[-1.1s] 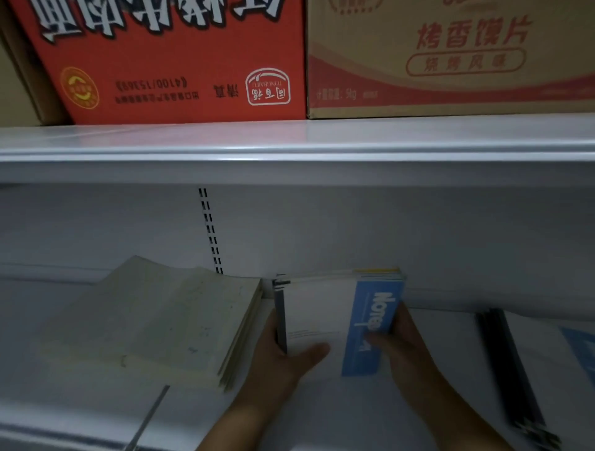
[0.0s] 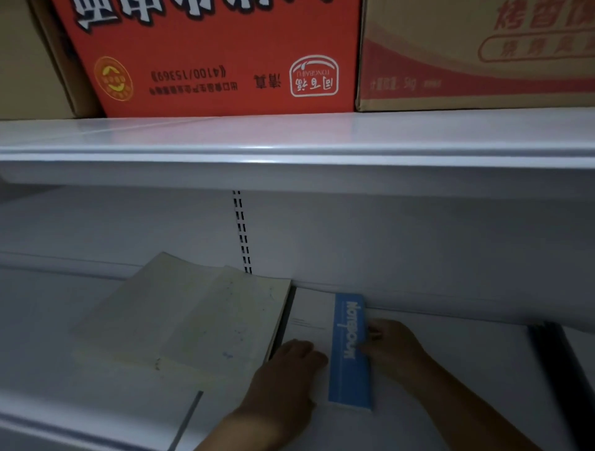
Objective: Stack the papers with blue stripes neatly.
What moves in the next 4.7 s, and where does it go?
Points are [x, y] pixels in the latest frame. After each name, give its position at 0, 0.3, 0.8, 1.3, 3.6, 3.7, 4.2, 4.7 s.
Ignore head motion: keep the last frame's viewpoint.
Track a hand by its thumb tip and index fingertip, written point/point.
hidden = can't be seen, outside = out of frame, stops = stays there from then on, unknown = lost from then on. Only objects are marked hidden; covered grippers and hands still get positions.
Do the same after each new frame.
stack of white notebooks with blue stripe: [574, 383] [574, 383] [574, 383] outside [510, 368] [467, 372] [418, 354] [427, 360]
left hand: [314, 387]/[332, 340] [326, 395]/[337, 363] outside/[470, 365] outside/[588, 375] [487, 419]/[469, 350] [438, 386]/[410, 321] [366, 400]/[362, 345] [413, 407]/[456, 378]
right hand: [356, 348]/[350, 336] [350, 362]/[349, 329] [445, 350]/[450, 316] outside [555, 355]/[538, 349] [505, 372]/[496, 377] [456, 352]/[454, 365] [515, 376]/[496, 361]

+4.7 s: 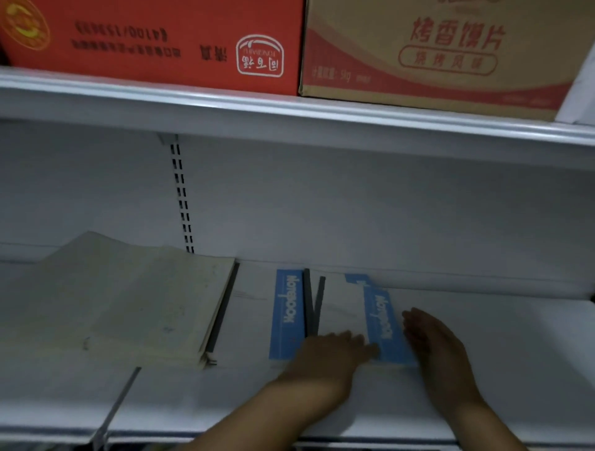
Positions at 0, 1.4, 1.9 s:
left hand: [341, 355]/[375, 329] [264, 379]/[277, 355] [254, 420]/[258, 350]
right hand: [418, 325]/[406, 314] [353, 374]/[373, 315] [355, 382]/[389, 318]

